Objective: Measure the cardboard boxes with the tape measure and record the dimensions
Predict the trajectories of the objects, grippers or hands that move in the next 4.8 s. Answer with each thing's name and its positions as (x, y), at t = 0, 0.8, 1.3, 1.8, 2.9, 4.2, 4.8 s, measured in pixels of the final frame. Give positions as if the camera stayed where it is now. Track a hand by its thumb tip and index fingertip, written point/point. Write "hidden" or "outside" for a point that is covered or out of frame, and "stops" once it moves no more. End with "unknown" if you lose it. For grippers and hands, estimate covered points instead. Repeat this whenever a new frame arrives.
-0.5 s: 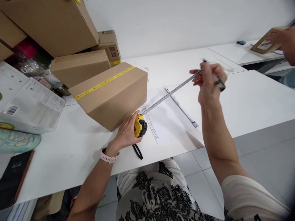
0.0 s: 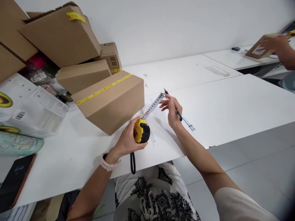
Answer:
yellow and black tape measure: (142, 132) (104, 90) (101, 90) stops
black and clear pen: (174, 106) (168, 108) (176, 121) (175, 137) (172, 138) (173, 137) (174, 134)
left hand: (145, 142)/(140, 117) (111, 98)/(106, 79) (152, 134)/(153, 121) (152, 141)/(153, 124) stops
right hand: (171, 99)/(163, 96) (161, 102)/(154, 109) (159, 118)/(162, 121) (156, 138)/(158, 139) (156, 140)/(160, 143) (157, 140)/(161, 142) (157, 139)/(162, 141)

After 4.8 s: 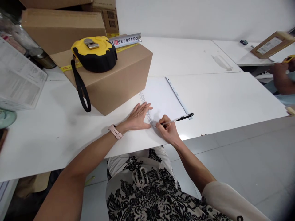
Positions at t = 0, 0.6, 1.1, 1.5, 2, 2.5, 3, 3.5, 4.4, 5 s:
yellow and black tape measure: (95, 54) (95, 54) (95, 54) (95, 54) (95, 54) (95, 54) (95, 54) (95, 54) (94, 54) (90, 59)
black and clear pen: (174, 120) (174, 122) (174, 122) (174, 121) (175, 121) (175, 121) (181, 122) (169, 116) (174, 120) (174, 120)
plain cardboard box with yellow tape stripe: (107, 77) (107, 77) (107, 77) (107, 77) (107, 77) (107, 77) (107, 77) (107, 77) (117, 83) (116, 91)
left hand: (149, 126)/(153, 110) (150, 125)/(153, 110) (150, 126)/(153, 110) (150, 126)/(153, 111) (149, 126)/(153, 110) (149, 126)/(153, 110) (149, 126)/(153, 111) (152, 115)/(155, 106) (107, 60)/(88, 42) (99, 46)/(93, 62)
right hand: (156, 124)/(161, 126) (156, 124)/(161, 127) (156, 124)/(161, 126) (156, 124)/(162, 127) (157, 124)/(162, 126) (157, 123)/(162, 126) (160, 120)/(164, 124) (172, 108)/(164, 99) (148, 52)/(145, 46) (145, 63)/(135, 48)

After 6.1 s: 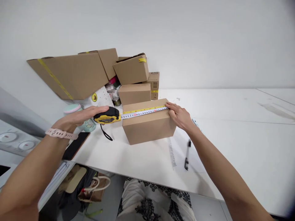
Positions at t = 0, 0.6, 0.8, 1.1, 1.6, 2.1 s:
yellow and black tape measure: (107, 115) (105, 117) (105, 117) (109, 138) (190, 181) (204, 164)
left hand: (109, 107)/(112, 113) (104, 106)/(108, 114) (104, 107)/(107, 114) (107, 134)/(114, 133) (189, 177)/(199, 184) (207, 153)/(213, 168)
right hand: (171, 110)/(165, 105) (171, 109)/(164, 105) (171, 110)/(165, 105) (184, 96)/(177, 89) (161, 99)/(156, 98) (158, 99)/(159, 102)

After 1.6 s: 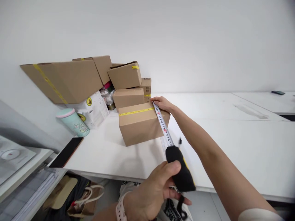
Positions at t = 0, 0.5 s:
yellow and black tape measure: (180, 169) (190, 152)
left hand: (177, 161)/(187, 170) (190, 141)/(196, 155)

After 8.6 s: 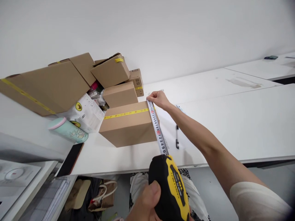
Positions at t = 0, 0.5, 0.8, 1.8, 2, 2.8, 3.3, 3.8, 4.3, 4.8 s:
yellow and black tape measure: (169, 188) (160, 172) (121, 114) (123, 102) stops
black and clear pen: (177, 136) (177, 136) (177, 136) (192, 139) (199, 136) (178, 138) (181, 142) stops
left hand: (158, 184)/(179, 171) (171, 202)/(156, 155) (128, 123)/(117, 105) (150, 123)/(151, 117) (164, 136)/(167, 136) (168, 152)/(169, 137) (167, 146)/(167, 137) stops
right hand: (148, 97)/(150, 99) (176, 113)/(170, 118) (182, 125)/(177, 122) (190, 138)/(182, 134) (190, 144)/(189, 137) (170, 142)/(172, 143) (171, 145)/(176, 150) stops

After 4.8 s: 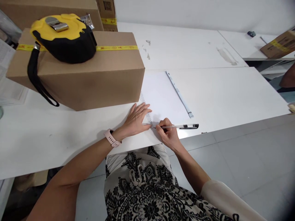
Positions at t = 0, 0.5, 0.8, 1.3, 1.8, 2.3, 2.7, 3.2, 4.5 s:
black and clear pen: (176, 126) (176, 126) (177, 126) (177, 126) (178, 126) (177, 125) (178, 126) (178, 125) (172, 112)
right hand: (156, 125)/(161, 130) (156, 125)/(161, 130) (156, 125)/(161, 130) (157, 125)/(162, 129) (157, 124)/(163, 129) (157, 125)/(163, 129) (157, 124)/(163, 129) (158, 124)/(164, 129) (170, 106)/(162, 101)

